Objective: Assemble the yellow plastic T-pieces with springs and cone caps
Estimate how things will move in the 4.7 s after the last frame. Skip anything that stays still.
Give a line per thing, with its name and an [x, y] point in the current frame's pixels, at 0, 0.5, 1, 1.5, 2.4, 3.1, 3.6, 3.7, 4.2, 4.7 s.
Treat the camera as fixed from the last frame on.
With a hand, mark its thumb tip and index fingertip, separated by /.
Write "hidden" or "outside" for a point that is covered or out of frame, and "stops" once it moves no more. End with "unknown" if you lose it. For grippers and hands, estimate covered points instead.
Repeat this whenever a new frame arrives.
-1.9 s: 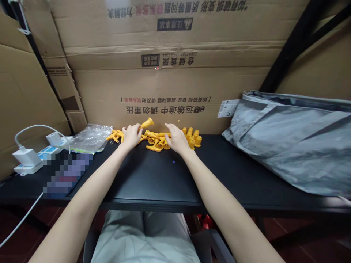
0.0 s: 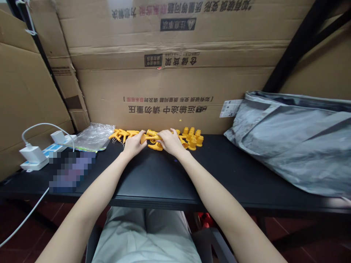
yellow T-piece with metal spiral: [141, 137] [141, 137] [136, 134] [126, 130] [122, 133] [122, 133] [122, 133] [122, 133] hidden hidden
yellow cone cap: [157, 137] [157, 138] [159, 135] [160, 135] [165, 132] [204, 146] [200, 146] stops
yellow T-piece with metal spiral: hidden hidden hidden hidden hidden [136, 139] [136, 139] [136, 139] [135, 137] [145, 128]
left hand: [145, 141]/[145, 132] [145, 141]/[144, 132] [138, 138]/[139, 133] [128, 135]/[130, 129] [128, 139]/[129, 135] [130, 138]/[128, 134] [132, 137]/[131, 134] [137, 138]/[135, 138] [141, 143]/[138, 141] [145, 138]/[144, 133]
right hand: [158, 140]/[156, 137] [158, 140]/[156, 138] [162, 138]/[158, 135] [161, 139]/[158, 135] [164, 134]/[163, 131] [204, 144]/[206, 140] [201, 145]/[202, 141] [200, 143]/[203, 138] [175, 130]/[172, 128] [158, 137]/[156, 138]

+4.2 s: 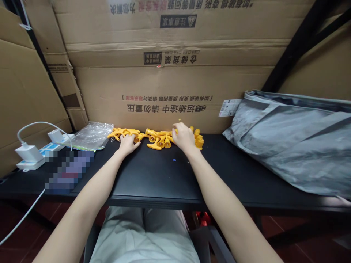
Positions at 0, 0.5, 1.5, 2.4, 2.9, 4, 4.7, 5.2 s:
yellow T-piece with metal spiral: [133, 137] [144, 127] [141, 134] [143, 137] [143, 139] [143, 139] [129, 129] [124, 133]
yellow cone cap: [137, 139] [142, 135] [153, 137] [156, 138] [155, 140] [152, 140] [156, 139] [157, 139]
left hand: [140, 142]/[136, 140] [144, 137]/[143, 133] [142, 137]/[144, 132] [145, 141]/[147, 136] [143, 142]/[145, 137] [141, 141]/[143, 138] [133, 136]/[135, 129] [128, 137]/[131, 133]
right hand: [174, 129]/[171, 127] [157, 136]/[154, 137] [155, 141]/[151, 134] [160, 140]/[156, 137] [156, 142]/[154, 139] [152, 143]/[150, 140] [157, 142]/[155, 139] [156, 142]/[155, 139]

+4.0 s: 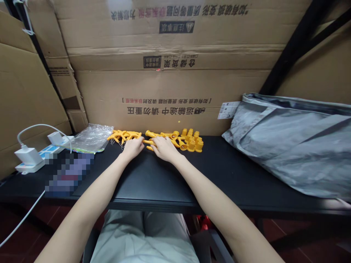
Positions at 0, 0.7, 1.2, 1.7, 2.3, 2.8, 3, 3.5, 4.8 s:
yellow T-piece with metal spiral: [143, 141] [129, 131] [124, 135] [125, 134] [125, 134] hidden hidden hidden hidden
yellow cone cap: [152, 142] [156, 141] [156, 141] [187, 138] [197, 151] stops
left hand: [141, 143]/[143, 140] [132, 138]/[134, 131] [127, 139]/[130, 135] [129, 138]/[130, 134] [132, 140]/[131, 133] [137, 141]/[141, 138] [139, 141]/[143, 140] [139, 141]/[143, 141] [146, 144]/[145, 134]
right hand: [152, 145]/[150, 142] [156, 144]/[154, 141] [156, 144]/[154, 141] [187, 138]/[188, 134] [196, 149]/[195, 145] [176, 133]/[174, 131] [167, 138]/[166, 133] [151, 136]/[152, 134] [151, 134]/[157, 131]

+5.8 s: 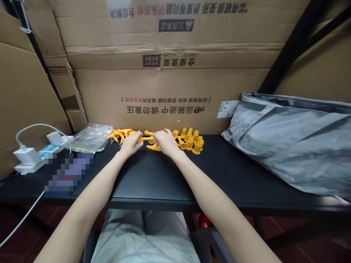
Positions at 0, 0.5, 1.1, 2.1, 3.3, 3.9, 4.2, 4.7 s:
yellow T-piece with metal spiral: [140, 138] [140, 139] [141, 140] [141, 142] [140, 141] [130, 136] [123, 130] [121, 128]
yellow cone cap: [153, 138] [152, 139] [153, 140] [154, 141] [162, 136] [189, 150] [189, 149] hidden
left hand: [141, 141]/[143, 136] [141, 142]/[142, 137] [141, 143]/[144, 138] [143, 145]/[144, 140] [140, 145]/[140, 140] [132, 138]/[134, 135] [129, 133]/[128, 127] [124, 136]/[126, 133]
right hand: [154, 140]/[152, 138] [153, 141]/[151, 138] [153, 142]/[153, 141] [154, 141]/[153, 139] [162, 139]/[161, 135] [185, 147]/[189, 141] [187, 145]/[191, 139] [178, 136]/[179, 136]

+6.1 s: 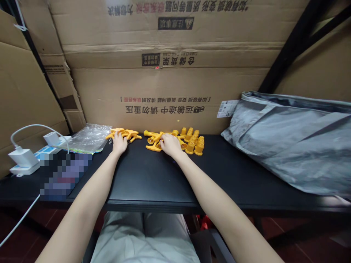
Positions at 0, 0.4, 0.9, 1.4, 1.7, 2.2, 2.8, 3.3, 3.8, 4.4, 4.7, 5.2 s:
yellow T-piece with metal spiral: hidden hidden hidden [161, 135] [161, 135] [163, 135] [147, 138] [137, 134] [137, 135] [139, 137] stops
yellow cone cap: [148, 134] [148, 134] [148, 134] [148, 134] [149, 131] [162, 124] [162, 132] [155, 134] [155, 135] stops
left hand: [125, 137]/[123, 132] [121, 141]/[125, 132] [122, 139]/[124, 131] [121, 138]/[122, 133] [119, 139]/[120, 133] [121, 139]/[122, 134] [143, 139]/[142, 132] [139, 138]/[140, 131] [138, 138]/[139, 132] [140, 140]/[141, 133] stops
right hand: [162, 140]/[161, 141] [156, 137]/[155, 135] [155, 135]/[153, 135] [155, 136]/[153, 135] [156, 134]/[153, 133] [158, 133]/[160, 125] [157, 128]/[156, 132] [153, 128]/[155, 133] [157, 139]/[152, 132] [154, 139]/[149, 135] [154, 139]/[150, 136] [155, 139]/[151, 137]

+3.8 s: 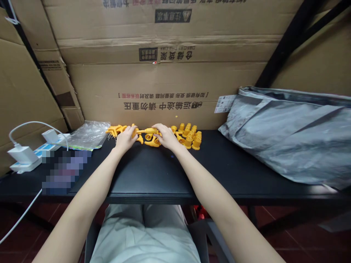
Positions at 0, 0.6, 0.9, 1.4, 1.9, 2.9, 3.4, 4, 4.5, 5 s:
yellow T-piece with metal spiral: [136, 131] [138, 133] [138, 133] [139, 134] [139, 134] [136, 134] [135, 134] [127, 131] [121, 123] [126, 126]
yellow cone cap: [153, 131] [152, 133] [152, 133] [152, 133] [152, 134] [160, 131] [172, 138] [185, 145] [185, 145] hidden
left hand: [137, 134]/[137, 128] [139, 136]/[140, 130] [139, 136]/[140, 130] [140, 137]/[141, 130] [140, 137]/[141, 130] [138, 136]/[138, 130] [137, 136]/[136, 132] [129, 133]/[129, 130] [123, 127]/[125, 120] [128, 132]/[130, 128]
right hand: [155, 134]/[151, 128] [152, 135]/[147, 131] [153, 135]/[149, 132] [154, 135]/[150, 133] [153, 135]/[149, 133] [160, 133]/[158, 131] unknown

